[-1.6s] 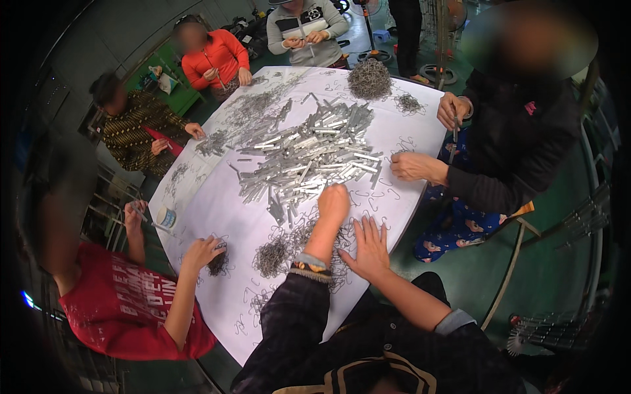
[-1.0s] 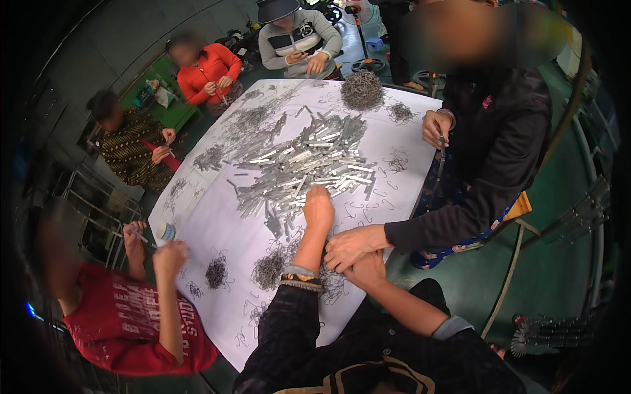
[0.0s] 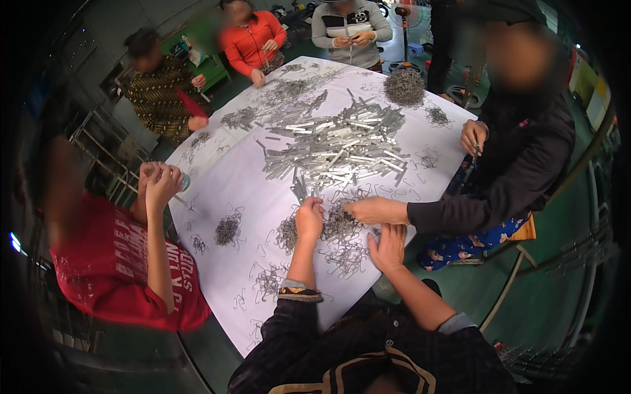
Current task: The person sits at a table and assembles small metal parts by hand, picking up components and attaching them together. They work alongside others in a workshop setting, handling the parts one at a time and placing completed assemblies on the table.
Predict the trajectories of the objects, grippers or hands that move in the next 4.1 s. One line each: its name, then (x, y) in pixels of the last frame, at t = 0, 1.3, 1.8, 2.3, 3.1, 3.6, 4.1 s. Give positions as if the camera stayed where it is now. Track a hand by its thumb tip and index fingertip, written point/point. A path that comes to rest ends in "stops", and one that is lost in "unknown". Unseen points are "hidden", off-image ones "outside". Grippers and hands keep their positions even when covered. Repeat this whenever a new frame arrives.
flat metal strip: hidden (352, 179) (361, 209) (380, 251) (379, 249) (367, 259) (364, 272)
small wire hook: hidden hidden (352, 249) (371, 244) (376, 245) (371, 246) (365, 259)
left hand: (319, 206)/(323, 205) (366, 265)/(362, 264) (358, 253)/(355, 252) (367, 248)/(366, 247) (370, 246)/(370, 245) (366, 252)/(365, 247) (364, 265)/(362, 258)
right hand: (370, 238)/(383, 218) (355, 191)/(351, 187) (362, 205)/(357, 203) (382, 251)/(377, 244) (384, 256)/(381, 247) (389, 225)/(390, 221) (400, 181)/(407, 181)

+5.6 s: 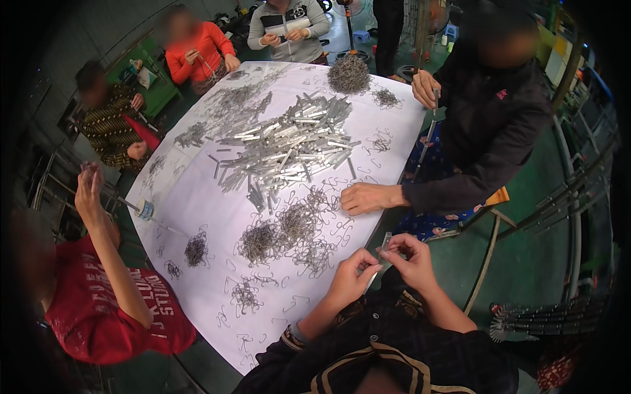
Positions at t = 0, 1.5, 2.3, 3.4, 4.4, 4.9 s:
flat metal strip: (385, 245) (383, 248) (385, 262) hidden hidden (379, 269)
flat metal strip: hidden hidden hidden hidden (368, 195) (386, 233)
small wire hook: hidden (314, 216) (385, 255) hidden hidden (380, 257)
left hand: (380, 267)/(375, 266) (315, 220)/(313, 221) (377, 259)/(379, 254) (377, 273)/(378, 272) (378, 274)/(379, 270) (375, 266)/(374, 262)
right hand: (384, 253)/(387, 245) (385, 262)/(388, 251) (387, 270)/(390, 258) (378, 218)/(382, 216) (365, 206)/(367, 202) (383, 246)/(382, 234)

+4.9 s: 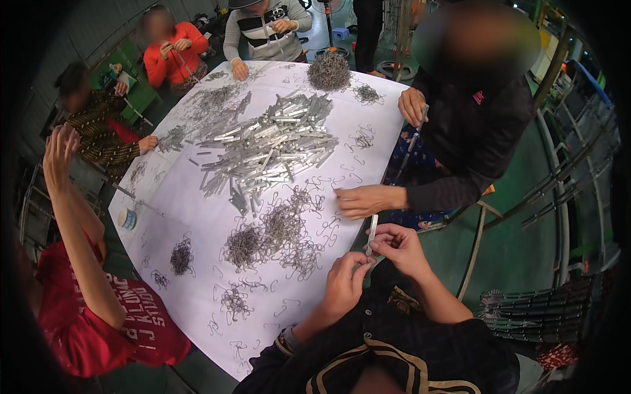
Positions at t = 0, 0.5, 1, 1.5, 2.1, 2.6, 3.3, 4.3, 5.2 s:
flat metal strip: (368, 268) (368, 270) (374, 266) (380, 262) (385, 262) hidden hidden hidden hidden
flat metal strip: (373, 231) (375, 235) (374, 239) (384, 238) (387, 239) (385, 248) (385, 245) (378, 244) (365, 250)
small wire hook: (369, 256) (368, 258) (368, 256) (381, 254) (386, 252) hidden hidden hidden hidden
small wire hook: hidden hidden hidden hidden hidden hidden hidden (344, 208) (359, 245)
left hand: (364, 265)/(363, 261) (362, 263)/(361, 260) (365, 266)/(361, 261) (374, 267)/(370, 261) (377, 268)/(374, 264) (377, 268)/(373, 262) (327, 203)/(327, 202) (341, 212)/(339, 210) (354, 247)/(358, 243)
right hand: (371, 245)/(369, 233) (373, 248)/(370, 239) (369, 253)/(367, 244) (379, 251)/(375, 243) (385, 250)/(379, 244) (384, 255)/(383, 248) (383, 252)/(383, 244) (375, 251)/(376, 241) (365, 260)/(367, 244)

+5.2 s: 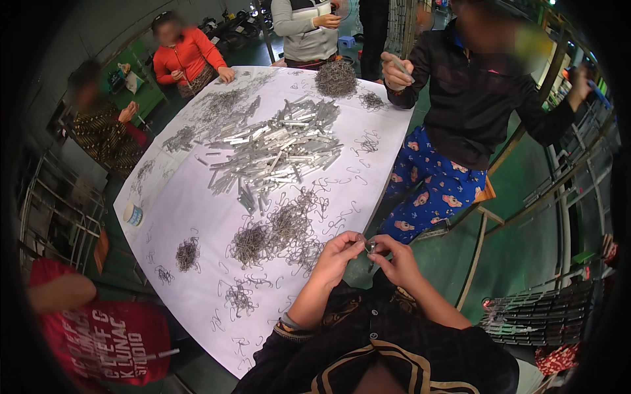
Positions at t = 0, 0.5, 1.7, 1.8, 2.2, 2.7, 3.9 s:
flat metal strip: (371, 248) (370, 252) (382, 260) (381, 260) hidden hidden hidden
left hand: (360, 244)/(364, 241) (362, 243)/(364, 242) (372, 261)/(372, 257) (372, 262)/(372, 259) (374, 268)/(373, 265) (376, 274)/(375, 270) (356, 266)/(358, 259)
right hand: (371, 258)/(373, 242) (372, 262)/(373, 247) (385, 264)/(381, 249) (391, 251)/(387, 241) (370, 234)/(373, 233) (328, 219)/(322, 206) (306, 198)/(303, 192)

